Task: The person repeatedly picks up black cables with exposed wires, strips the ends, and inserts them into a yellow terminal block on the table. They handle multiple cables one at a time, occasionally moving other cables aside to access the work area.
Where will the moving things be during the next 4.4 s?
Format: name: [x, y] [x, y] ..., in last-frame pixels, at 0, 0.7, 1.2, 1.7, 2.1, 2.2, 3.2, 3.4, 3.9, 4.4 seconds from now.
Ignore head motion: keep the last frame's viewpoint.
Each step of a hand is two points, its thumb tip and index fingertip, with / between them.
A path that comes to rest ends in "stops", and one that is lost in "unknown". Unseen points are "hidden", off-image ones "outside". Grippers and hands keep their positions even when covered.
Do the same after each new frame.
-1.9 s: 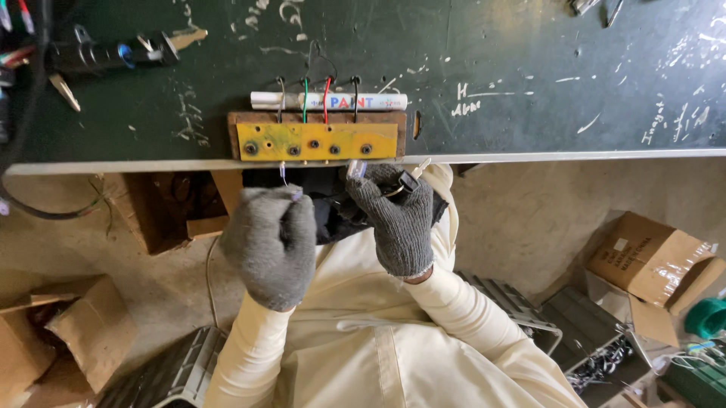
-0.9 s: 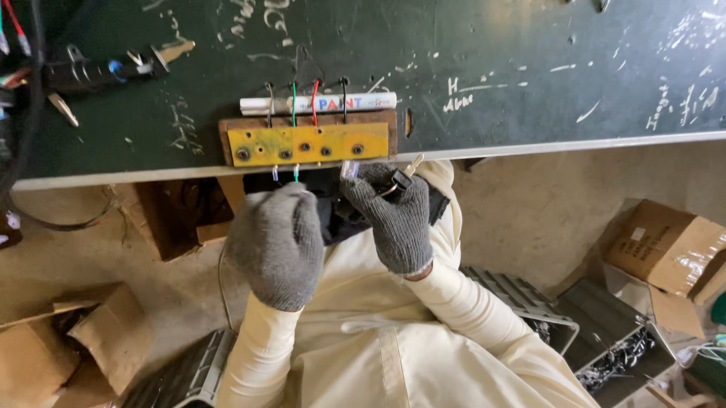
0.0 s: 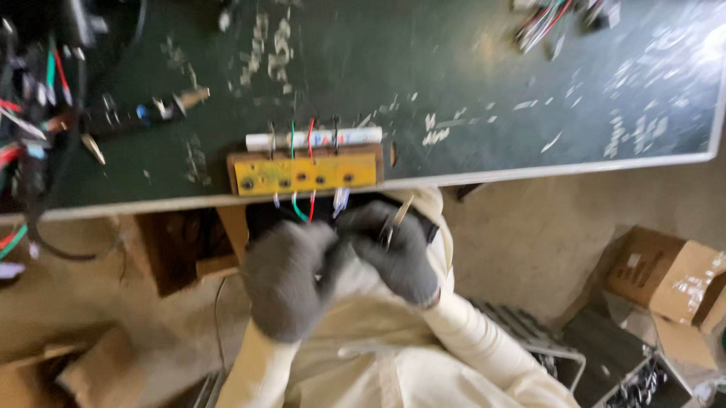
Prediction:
black ignition switch cable with keys and coloured wires: [346, 222] [343, 210] [340, 213] [342, 210] [343, 206] [343, 205] [351, 209] [352, 210] [329, 221] [314, 233]
left hand: [351, 246]/[331, 235] [370, 243]/[341, 249] [370, 251]/[343, 253] [369, 244]/[344, 240] [369, 249]/[345, 229] [363, 248]/[346, 225] [349, 270]/[357, 245] [356, 270]/[366, 242] [370, 277]/[377, 261] [385, 320]/[381, 280]
right hand: [353, 246]/[340, 220] [352, 251]/[336, 221] [348, 258]/[338, 233] [346, 255]/[343, 237] [343, 256]/[346, 241] [341, 255]/[345, 242] [343, 259]/[341, 244] [345, 261]/[341, 245] [344, 285]/[341, 268] [363, 309]/[352, 286]

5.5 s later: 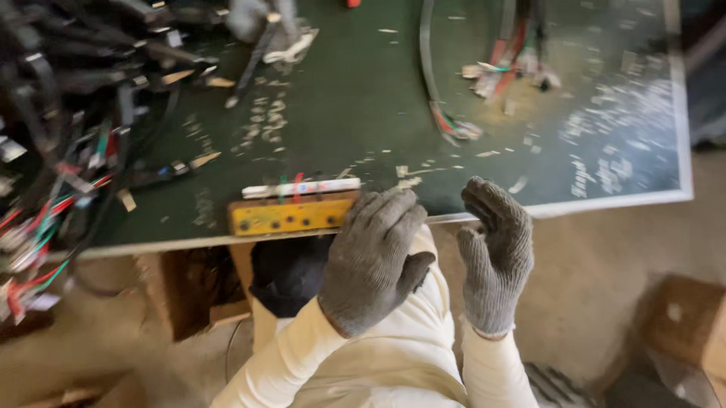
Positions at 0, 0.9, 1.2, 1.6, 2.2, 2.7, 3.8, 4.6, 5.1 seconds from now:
black ignition switch cable with keys and coloured wires: hidden outside outside [33, 38] [343, 256] [330, 262] [376, 268] [375, 272] [358, 284]
left hand: [427, 252]/[420, 202] outside [125, 28]/[115, 35] [125, 69]/[111, 50] [349, 284]/[338, 276] [231, 274]/[180, 268] [354, 272]/[339, 263] [359, 276]/[347, 270] [343, 277]/[332, 271]
right hand: [464, 228]/[488, 191] [414, 192]/[422, 174] [402, 233]/[401, 216] [355, 288]/[350, 278] [404, 238]/[367, 234] [471, 253]/[438, 283] [366, 263]/[360, 250] [382, 240]/[377, 232] [380, 242]/[380, 236]

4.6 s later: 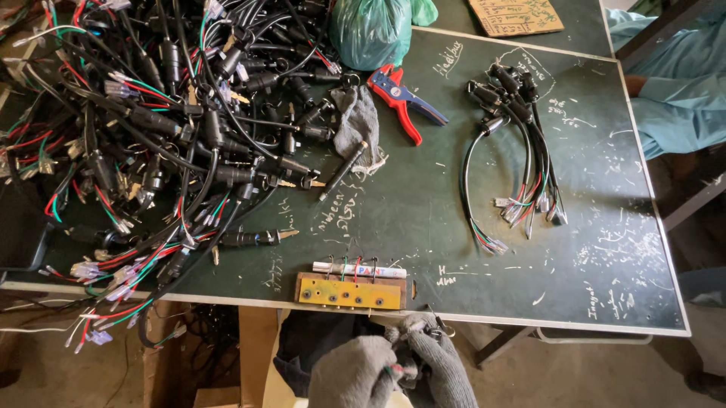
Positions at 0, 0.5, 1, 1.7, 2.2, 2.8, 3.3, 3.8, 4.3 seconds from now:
black ignition switch cable with keys and coloured wires: [408, 365] [393, 373] [407, 376] [418, 364] [410, 358] [403, 369] stops
left hand: [394, 366]/[387, 356] [381, 363]/[375, 355] [391, 369]/[393, 354] [394, 360]/[387, 349] [383, 360]/[381, 346] [377, 367]/[372, 359] [383, 367]/[378, 359] [380, 366]/[372, 359] [381, 368]/[375, 364]
right hand: [416, 335]/[409, 326] [416, 336]/[414, 331] [422, 340]/[414, 336] [396, 364]/[402, 341] [389, 360]/[394, 349] [388, 369]/[388, 363] [399, 365]/[402, 357] [389, 365]/[393, 363] [397, 364]/[397, 360]

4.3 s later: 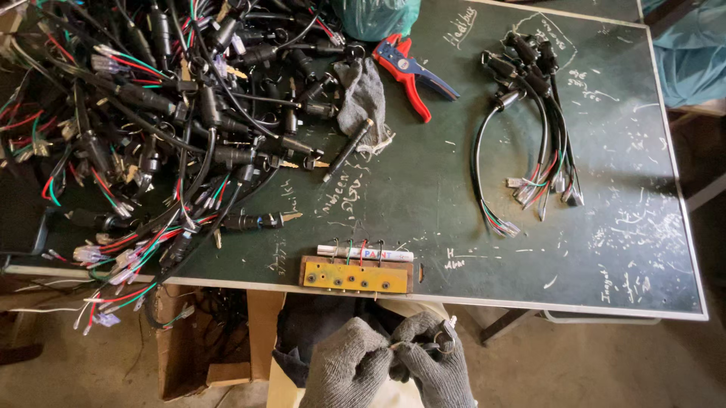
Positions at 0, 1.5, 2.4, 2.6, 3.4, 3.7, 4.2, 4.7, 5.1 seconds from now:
black ignition switch cable with keys and coloured wires: [411, 356] [401, 358] [404, 356] [405, 354] [388, 352] [396, 357] [390, 359] [383, 378] [377, 365]
left hand: [387, 350]/[381, 347] [370, 352]/[363, 352] [383, 350]/[375, 348] [385, 348]/[379, 343] [357, 342]/[357, 342] [365, 352]/[363, 344] [364, 353]/[363, 348] [357, 344]/[359, 332] [350, 347]/[351, 341]
right hand: [402, 346]/[403, 341] [390, 346]/[391, 344] [392, 345]/[392, 342] [393, 344]/[394, 341] [381, 348]/[381, 335] [384, 346]/[383, 341] [378, 354]/[379, 346] [395, 346]/[387, 331] [382, 329]/[373, 329]

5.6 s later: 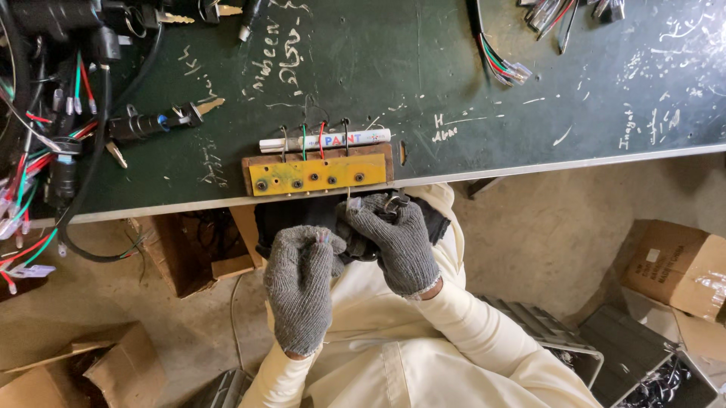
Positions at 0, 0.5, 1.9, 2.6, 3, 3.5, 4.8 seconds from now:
black ignition switch cable with keys and coloured wires: [358, 247] [352, 230] [354, 224] [348, 224] [347, 221] [349, 218] [341, 218]
left hand: [323, 242]/[323, 237] [312, 220]/[307, 223] [330, 212]/[318, 217] [304, 216]/[297, 223] [293, 206]/[283, 212] [291, 198]/[279, 204] [364, 237]/[339, 260]
right hand: [353, 204]/[344, 215] [349, 203]/[348, 200] [344, 206]/[344, 200] [344, 207]/[343, 203] [344, 202]/[342, 202] [364, 214]/[361, 211] [349, 251]/[349, 244]

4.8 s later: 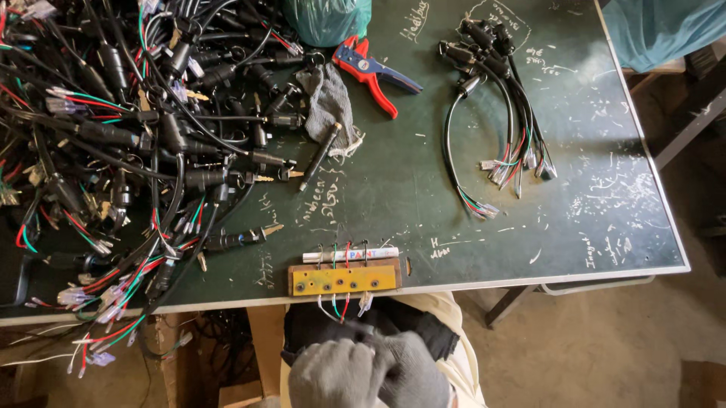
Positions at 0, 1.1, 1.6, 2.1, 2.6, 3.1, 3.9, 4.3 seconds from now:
black ignition switch cable with keys and coloured wires: [361, 328] [365, 328] [365, 322] [367, 318] [365, 315] [366, 312] [363, 333] [371, 336]
left hand: [381, 343]/[359, 365] [343, 341]/[336, 333] unknown
right hand: [367, 363]/[367, 356] [369, 356]/[361, 342] [366, 351]/[363, 340] [370, 360]/[369, 351] [362, 360]/[365, 352] [363, 357]/[369, 351] [380, 364]/[375, 351] [375, 382]/[372, 371]

